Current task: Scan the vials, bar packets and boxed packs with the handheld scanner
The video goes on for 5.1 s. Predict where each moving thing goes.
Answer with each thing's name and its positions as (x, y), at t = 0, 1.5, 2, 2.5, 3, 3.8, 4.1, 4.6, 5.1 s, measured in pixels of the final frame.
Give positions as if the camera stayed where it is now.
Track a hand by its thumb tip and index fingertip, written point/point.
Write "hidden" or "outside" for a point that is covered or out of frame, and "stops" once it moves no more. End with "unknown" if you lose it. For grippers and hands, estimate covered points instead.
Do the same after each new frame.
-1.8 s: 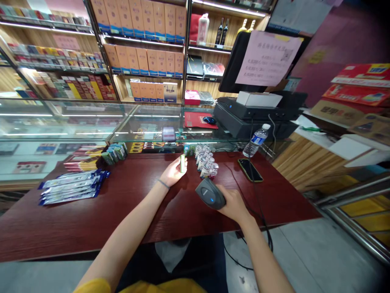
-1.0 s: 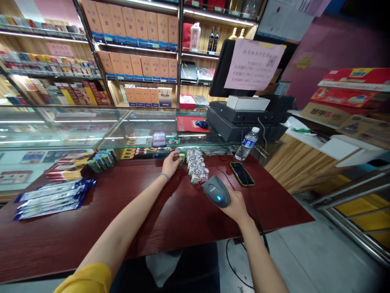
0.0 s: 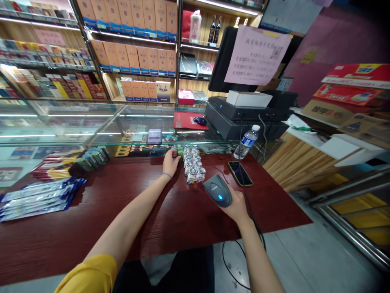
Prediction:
gray handheld barcode scanner: (218, 191) (173, 190) (176, 190) (181, 191) (178, 203) (190, 201) (200, 197) (211, 193) (211, 193)
small green boxed pack: (180, 153) (171, 154) (171, 154) (171, 154) (171, 154) (171, 154) hidden hidden hidden
small green boxed pack: hidden (83, 159) (87, 159) (141, 164) (155, 173) (160, 171) (173, 163) (180, 158) (180, 156)
left hand: (180, 157)/(177, 152) (85, 165)/(84, 154) (92, 163)/(88, 157) (135, 159)/(139, 157) (154, 167)/(157, 164) (161, 167)/(160, 161) (175, 163)/(172, 156) (181, 161)/(179, 156) (181, 161)/(178, 156)
right hand: (219, 196)/(217, 184) (175, 195)/(172, 185) (178, 195)/(175, 184) (183, 197)/(181, 183) (185, 210)/(180, 193) (195, 207)/(190, 194) (205, 204)/(201, 191) (216, 201)/(212, 188) (216, 200)/(212, 189)

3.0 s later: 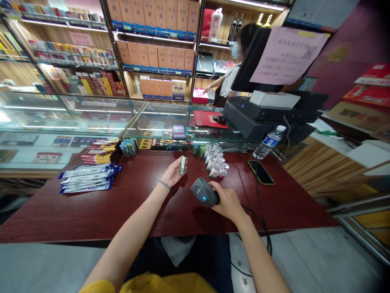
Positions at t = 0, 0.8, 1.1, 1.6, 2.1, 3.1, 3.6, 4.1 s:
gray handheld barcode scanner: (205, 193) (216, 192) (226, 189) (237, 187) (236, 187) (216, 186) (195, 181) (194, 180)
small green boxed pack: (182, 165) (188, 163) (199, 157) (204, 153) stops
left hand: (181, 159)/(183, 157) (189, 160)/(187, 154) (200, 158)/(197, 151) (204, 157)/(202, 152) (204, 156)/(201, 151) (171, 157)/(167, 151) (136, 156)/(131, 150) (132, 151)/(131, 143)
right hand: (211, 200)/(207, 184) (221, 198)/(217, 186) (231, 196)/(227, 184) (241, 194)/(237, 183) (241, 194)/(238, 183) (219, 191)/(217, 180) (197, 185)/(195, 177) (197, 184)/(194, 176)

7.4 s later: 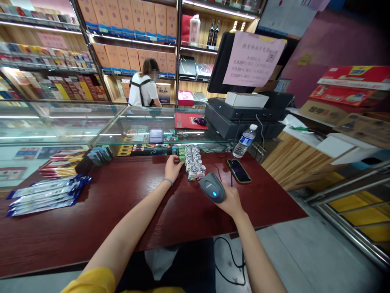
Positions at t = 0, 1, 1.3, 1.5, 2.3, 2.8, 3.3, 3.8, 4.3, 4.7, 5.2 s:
gray handheld barcode scanner: (212, 188) (186, 189) (168, 188) (165, 188) (166, 184) (163, 176) (168, 180) (167, 182) (168, 181) (188, 169) (202, 162)
small blue boxed pack: hidden hidden hidden (95, 157) (96, 158) (128, 161) (141, 162) (137, 161) (138, 162) (160, 157) (173, 154)
left hand: (182, 162)/(178, 159) (142, 164)/(137, 158) (116, 162)/(111, 157) (102, 160)/(95, 154) (102, 162)/(101, 157) (124, 160)/(124, 158) (138, 160)/(137, 157) (136, 161)/(132, 158) (137, 161)/(136, 159) (167, 160)/(162, 155) (176, 160)/(171, 153)
right hand: (215, 194)/(212, 182) (188, 193)/(186, 180) (172, 193)/(168, 182) (169, 193)/(165, 182) (169, 190)/(165, 179) (166, 181)/(164, 171) (173, 184)/(168, 175) (174, 189)/(168, 175) (174, 188)/(169, 175) (187, 176)/(186, 164) (200, 169)/(200, 161)

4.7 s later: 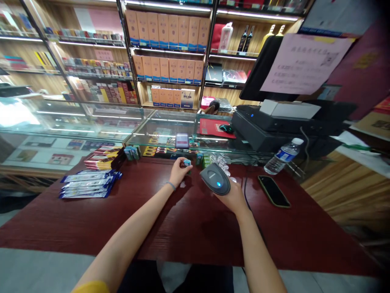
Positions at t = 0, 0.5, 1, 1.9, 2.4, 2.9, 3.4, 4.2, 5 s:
gray handheld barcode scanner: (216, 180) (233, 175) (235, 174) (224, 175) (205, 182) (208, 182) (208, 180) (196, 187) (196, 191)
small blue boxed pack: (186, 163) (198, 162) stops
small blue boxed pack: hidden hidden hidden hidden (130, 154) (131, 153) (130, 157) (165, 165) (166, 167)
left hand: (192, 166)/(187, 161) (201, 167)/(196, 160) (198, 165)/(196, 161) (169, 163)/(167, 159) (134, 157)/(128, 146) (134, 158)/(131, 150) (134, 158)/(129, 153) (166, 161)/(165, 156) (167, 163)/(165, 155)
right hand: (214, 188)/(214, 175) (229, 183)/(229, 173) (229, 183)/(232, 171) (220, 185)/(221, 177) (204, 192)/(201, 181) (207, 192)/(203, 183) (206, 191)/(204, 181) (200, 197)/(198, 180) (201, 200)/(196, 188)

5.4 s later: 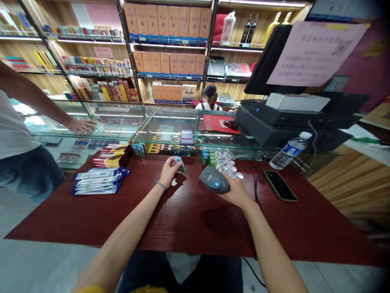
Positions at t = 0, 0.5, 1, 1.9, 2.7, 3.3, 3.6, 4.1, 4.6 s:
gray handheld barcode scanner: (214, 180) (231, 179) (241, 178) (243, 177) (218, 172) (202, 178) (203, 179) (201, 179) (189, 192)
small blue boxed pack: (180, 164) (192, 162) (202, 161) (206, 159) stops
small blue boxed pack: hidden hidden hidden hidden hidden (135, 148) (139, 151) (163, 160) (163, 162)
left hand: (182, 162)/(178, 159) (195, 162)/(189, 157) (205, 163)/(199, 158) (203, 165)/(202, 161) (160, 163)/(160, 158) (145, 155)/(142, 145) (143, 155)/(141, 150) (161, 155)/(159, 153) (163, 158)/(162, 154)
right hand: (217, 189)/(214, 177) (232, 188)/(231, 176) (240, 186)/(240, 177) (241, 186)/(242, 177) (216, 181)/(218, 170) (202, 187)/(202, 176) (202, 188)/(202, 175) (202, 189)/(201, 173) (196, 199)/(191, 189)

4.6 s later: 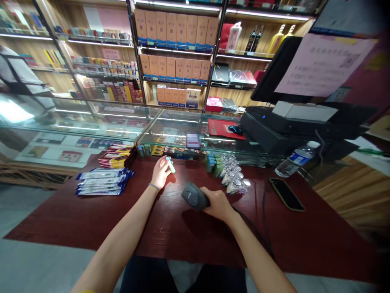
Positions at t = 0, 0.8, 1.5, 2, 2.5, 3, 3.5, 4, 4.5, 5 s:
gray handheld barcode scanner: (196, 197) (223, 181) (250, 183) (248, 184) (247, 183) (237, 174) (225, 181) (227, 183) (227, 183) (219, 187)
small blue boxed pack: (171, 165) (184, 165) (212, 169) stops
small black and green boxed pack: hidden hidden hidden hidden hidden hidden (147, 150) (147, 149) (148, 150) (162, 160)
left hand: (170, 161)/(168, 157) (184, 163)/(179, 159) (214, 172)/(208, 166) (209, 174)/(207, 170) (209, 173)/(207, 169) (187, 165)/(184, 161) (150, 152)/(145, 145) (153, 150)/(145, 145) (152, 150)/(147, 147) (158, 155)/(160, 157)
right hand: (203, 205)/(197, 194) (223, 190)/(224, 176) (246, 190)/(250, 182) (243, 191)/(247, 183) (242, 191)/(246, 183) (233, 184)/(237, 173) (224, 190)/(224, 175) (225, 191)/(225, 176) (224, 191)/(225, 176) (220, 193)/(219, 181)

